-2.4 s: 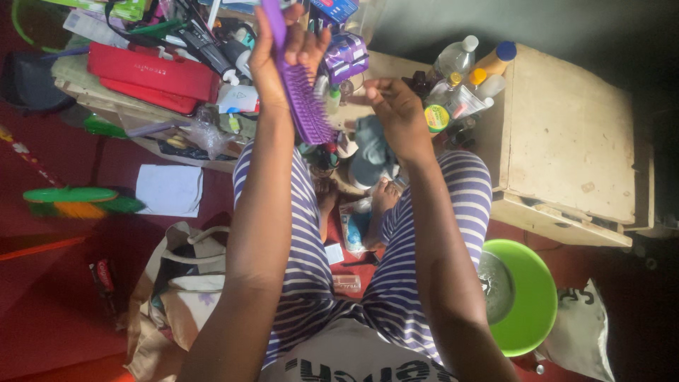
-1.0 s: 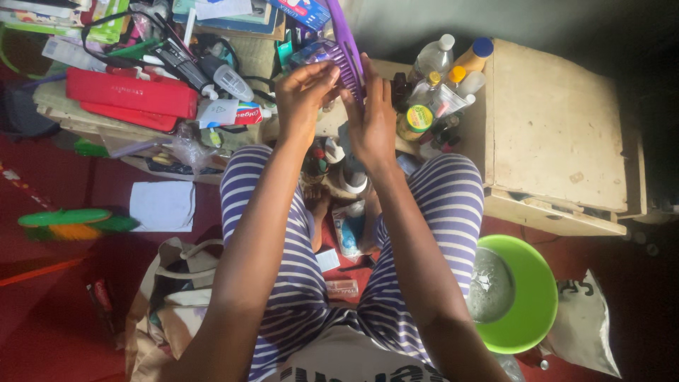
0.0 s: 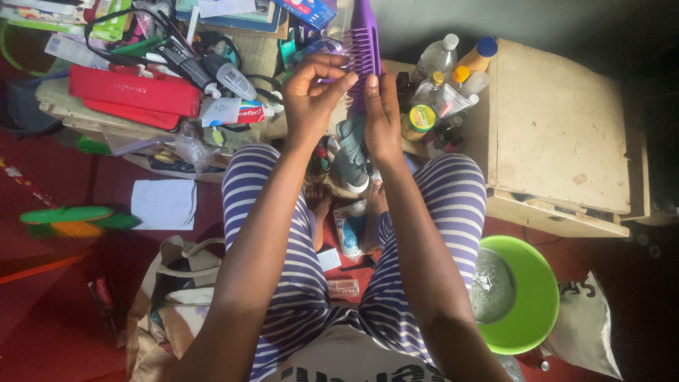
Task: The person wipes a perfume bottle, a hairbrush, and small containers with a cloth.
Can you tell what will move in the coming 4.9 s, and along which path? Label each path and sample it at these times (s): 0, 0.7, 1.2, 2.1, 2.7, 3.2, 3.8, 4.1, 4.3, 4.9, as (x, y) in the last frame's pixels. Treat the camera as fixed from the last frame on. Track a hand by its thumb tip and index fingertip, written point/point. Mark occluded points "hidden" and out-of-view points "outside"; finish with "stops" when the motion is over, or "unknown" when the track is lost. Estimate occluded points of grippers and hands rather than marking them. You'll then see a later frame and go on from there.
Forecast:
purple hairbrush: (364, 45) (344, 46) (343, 48) (368, 46) (361, 45) (360, 43) (363, 46) (364, 43) (365, 44) (373, 78)
grey-blue cloth: (352, 151) (354, 158) (346, 149) (353, 152) (349, 153) (350, 153) (354, 153) (351, 155) (353, 160) (369, 161)
left hand: (351, 80)/(342, 78) (337, 88)/(339, 83) (336, 91)/(335, 82) (292, 59)/(293, 60) (341, 92)/(341, 78) (321, 69)/(322, 63) (319, 76)/(317, 69) (327, 72)/(331, 77) (333, 81)/(331, 62) (268, 148)/(258, 141)
right hand: (374, 82)/(370, 62) (350, 95)/(367, 57) (347, 95)/(366, 59) (374, 85)/(368, 67) (374, 82)/(362, 66) (376, 78)/(361, 66) (375, 81)/(365, 64) (387, 76)/(365, 66) (391, 78)/(366, 76) (400, 66)/(373, 73)

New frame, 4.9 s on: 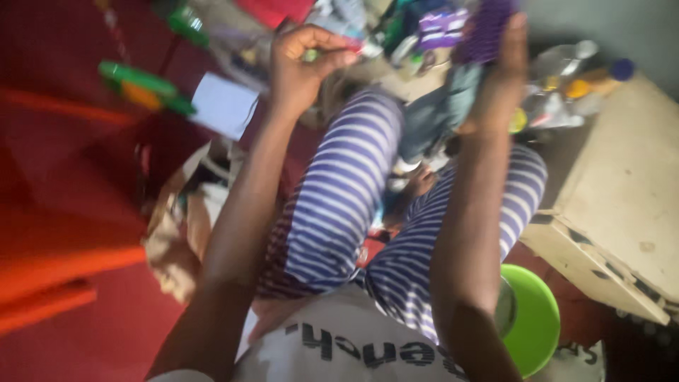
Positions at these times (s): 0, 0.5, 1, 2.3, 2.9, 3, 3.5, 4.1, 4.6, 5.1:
purple hairbrush: (490, 21) (493, 48) (482, 36) outside outside outside outside outside outside outside
grey-blue cloth: (440, 111) (459, 119) (443, 127) (452, 45) (462, 60) (463, 55) (430, 64) (420, 113) (437, 103) (449, 102)
left hand: (351, 54)/(345, 44) (275, 123)/(270, 119) (396, 35)/(388, 15) outside outside outside outside (453, 0)/(450, 3) outside outside
right hand: (526, 17)/(492, 17) (528, 39)/(495, 44) (518, 32)/(472, 40) (471, 23)/(483, 15) (492, 26)/(513, 19) (484, 24)/(504, 10) (457, 33)/(468, 27) (444, 50)/(435, 48) (466, 45)/(454, 47) (469, 45)/(463, 43)

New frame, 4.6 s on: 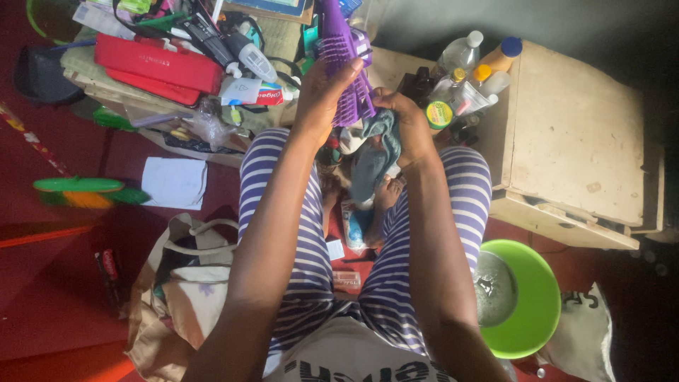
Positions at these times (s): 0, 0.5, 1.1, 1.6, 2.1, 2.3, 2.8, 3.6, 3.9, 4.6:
purple hairbrush: (339, 53) (340, 53) (353, 57) (355, 59) (317, 45) (327, 49) (341, 42) (358, 53) (345, 56) (322, 45)
grey-blue cloth: (376, 154) (385, 151) (371, 137) (371, 150) (395, 124) (396, 107) (349, 74) (372, 89) (359, 88) (346, 103)
left hand: (354, 68)/(355, 62) (349, 71)/(353, 64) (372, 80)/(365, 70) (373, 85)/(361, 73) (338, 61)/(331, 49) (348, 67)/(340, 51) (366, 90)/(361, 70) (370, 95)/(368, 75) (352, 88)/(349, 67) (340, 64)/(333, 49)
right hand: (382, 98)/(372, 102) (384, 99)/(378, 98) (373, 100)/(380, 84) (374, 97)/(377, 93) (431, 76)/(429, 71) (424, 89)/(426, 63) (374, 79)/(388, 63) (378, 104)/(387, 78) (372, 110)/(382, 95) (356, 127)/(353, 108)

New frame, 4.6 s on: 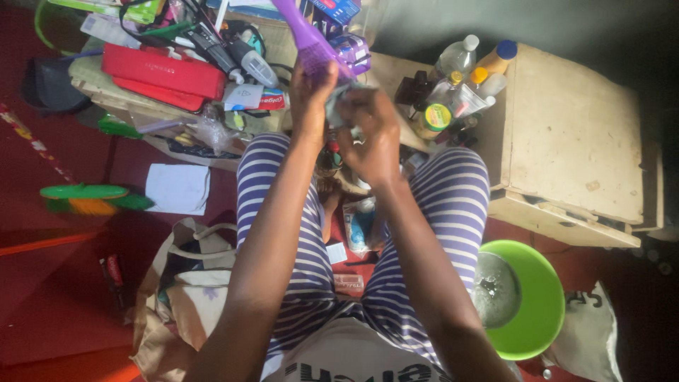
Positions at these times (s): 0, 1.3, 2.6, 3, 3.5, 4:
purple hairbrush: (315, 51) (316, 57) (333, 68) (329, 62) (321, 66) (327, 71)
grey-blue cloth: (339, 106) (387, 120) (401, 102) (334, 107) (400, 139) (399, 105)
left hand: (332, 68)/(326, 54) (342, 76)/(331, 53) (324, 66)/(341, 62) (313, 61)/(331, 57) (299, 57)/(331, 54) (305, 58)/(338, 61)
right hand: (350, 129)/(346, 111) (371, 98)/(375, 91) (427, 82)/(429, 85) (347, 134)/(334, 117) (419, 97)/(422, 85) (437, 90)/(441, 75)

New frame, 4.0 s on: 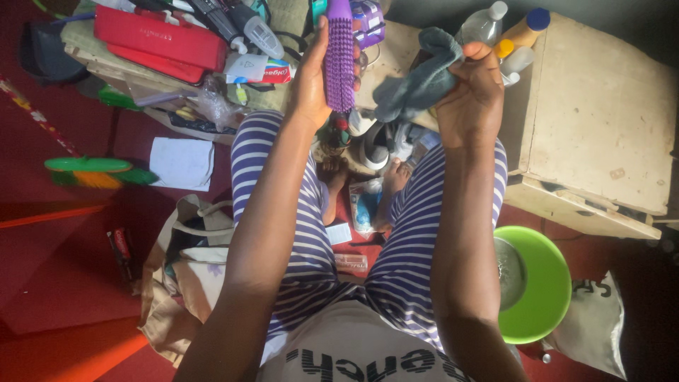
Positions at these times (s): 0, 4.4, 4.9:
purple hairbrush: (339, 40) (342, 93) (349, 76)
grey-blue cloth: (418, 81) (433, 114) (368, 113)
left hand: (315, 25)/(352, 30) (334, 68)/(349, 79) (336, 64)/(353, 79)
right hand: (463, 64)/(469, 47) (486, 67)/(497, 60) (368, 90)/(373, 76)

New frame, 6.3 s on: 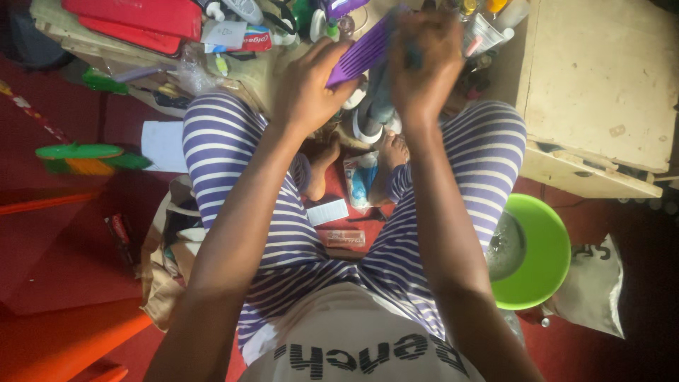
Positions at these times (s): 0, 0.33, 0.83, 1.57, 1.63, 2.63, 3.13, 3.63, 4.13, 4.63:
purple hairbrush: (359, 58) (363, 43) (352, 81) outside outside (614, 64) (557, 82) (566, 59) stops
grey-blue cloth: (382, 85) (364, 110) hidden hidden hidden (559, 120) (504, 182) (507, 143) (379, 27) hidden
left hand: (360, 79)/(350, 43) (340, 74)/(342, 40) (334, 103)/(336, 70) (377, 21)/outside outside (581, 54)/(595, 45) (524, 76)/(550, 62) (415, 6)/outside outside (359, 13)/outside
right hand: (402, 34)/(408, 18) (364, 74)/(360, 60) (341, 112)/(336, 100) (356, 158)/(354, 154) (362, 155)/(358, 151) (649, 119)/(653, 105) (534, 123)/(553, 133) (535, 72)/(585, 64) outside (334, 54)/(346, 34)

